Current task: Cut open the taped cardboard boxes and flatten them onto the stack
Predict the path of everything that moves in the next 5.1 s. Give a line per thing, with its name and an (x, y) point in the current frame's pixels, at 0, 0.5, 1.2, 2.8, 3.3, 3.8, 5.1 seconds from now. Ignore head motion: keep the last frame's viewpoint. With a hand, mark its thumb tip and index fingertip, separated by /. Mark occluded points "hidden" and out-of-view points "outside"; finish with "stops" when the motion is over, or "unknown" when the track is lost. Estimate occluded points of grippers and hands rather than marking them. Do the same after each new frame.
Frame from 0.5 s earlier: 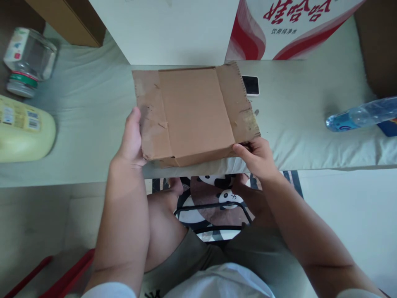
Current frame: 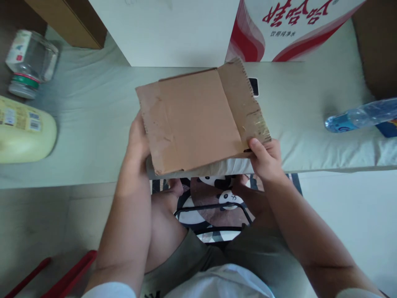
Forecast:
brown cardboard box with torn flaps: (200, 118) (182, 111) (215, 148) hidden outside hidden (347, 24)
right hand: (249, 138)/(248, 154) (252, 133)/(247, 146) (256, 132)/(256, 118) unknown

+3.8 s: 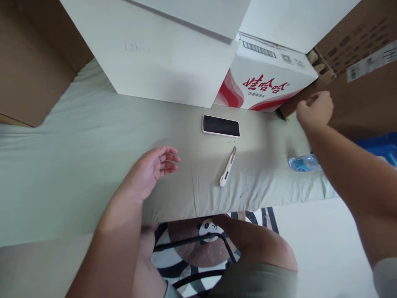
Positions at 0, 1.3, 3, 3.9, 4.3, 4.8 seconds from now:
brown cardboard box with yellow tape patch: hidden outside (122, 195) (187, 191) (188, 188) (189, 186)
left hand: (166, 146)/(173, 154) (164, 157)/(171, 164) outside/(65, 150) (150, 162)/(169, 154) (151, 161)/(171, 154) (147, 162)/(169, 153)

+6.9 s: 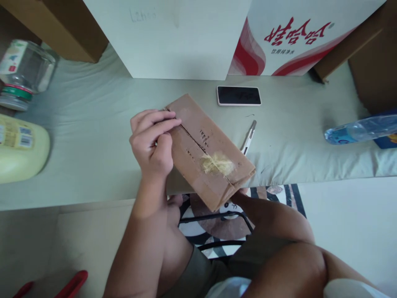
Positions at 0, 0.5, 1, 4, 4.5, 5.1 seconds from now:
brown cardboard box with yellow tape patch: (207, 151) (206, 152) (184, 148) (199, 146) (200, 157) (200, 156)
left hand: (165, 127)/(184, 125) (165, 129)/(183, 125) (132, 133)/(143, 122) (180, 132)/(176, 120) (173, 140)/(175, 116) (172, 139)/(177, 118)

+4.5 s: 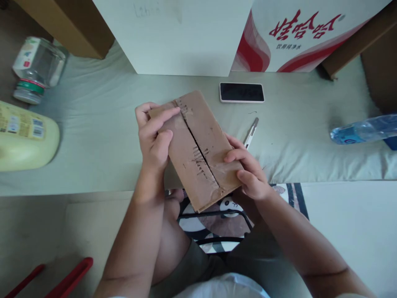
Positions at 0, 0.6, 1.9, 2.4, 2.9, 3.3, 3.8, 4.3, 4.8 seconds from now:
brown cardboard box with yellow tape patch: (198, 151) (199, 150) (231, 157) (231, 158) (231, 157) stops
white utility knife: (251, 133) (249, 139) hidden (273, 160) (272, 155) (262, 156) (256, 158) stops
left hand: (172, 133)/(175, 110) (171, 132)/(177, 112) (205, 139)/(210, 121) (206, 141)/(211, 126) stops
right hand: (235, 172)/(221, 164) (242, 143)/(243, 133) unknown

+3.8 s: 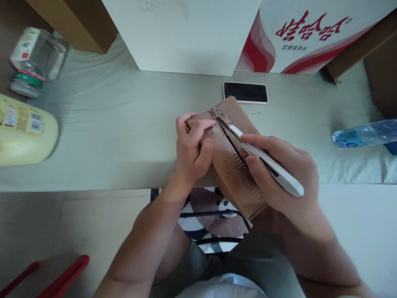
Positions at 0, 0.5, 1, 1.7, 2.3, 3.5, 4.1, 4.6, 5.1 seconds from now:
brown cardboard box with yellow tape patch: (234, 157) (234, 158) (232, 157) (234, 157) (234, 159) (233, 167) (235, 167) (235, 161) (226, 167)
white utility knife: (264, 159) (262, 160) (261, 160) (282, 176) (313, 175) (305, 173) (307, 174) (345, 138) (294, 138)
left hand: (211, 141)/(215, 126) (210, 141)/(214, 125) (210, 140)/(215, 125) (211, 141)/(217, 124) (203, 133)/(195, 110) (178, 118)/(178, 134) (196, 131)/(183, 130) (202, 124)/(185, 127) (156, 127)/(168, 133)
right hand: (244, 156)/(234, 145) (242, 158)/(233, 147) (243, 160)/(234, 148) (259, 166)/(248, 163) (283, 166)/(266, 161) (287, 166)/(268, 160) (288, 166)/(269, 161) (334, 139)/(337, 138) (284, 132)/(288, 128)

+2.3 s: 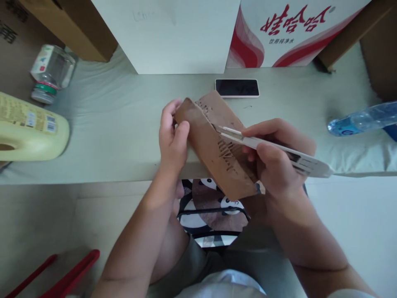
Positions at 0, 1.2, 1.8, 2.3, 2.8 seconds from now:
brown cardboard box with yellow tape patch: (218, 147) (213, 152) (214, 152) (213, 145) (206, 153)
white utility knife: (276, 151) (269, 150) (268, 150) (299, 115) (280, 127)
left hand: (185, 123)/(181, 105) (155, 107)/(163, 125) (169, 117)/(168, 121) (175, 111)/(170, 119) (136, 115)/(156, 125)
right hand: (252, 147)/(238, 144) (254, 145)/(239, 142) (253, 145)/(239, 142) (289, 116)/(292, 116) (269, 122)/(274, 118)

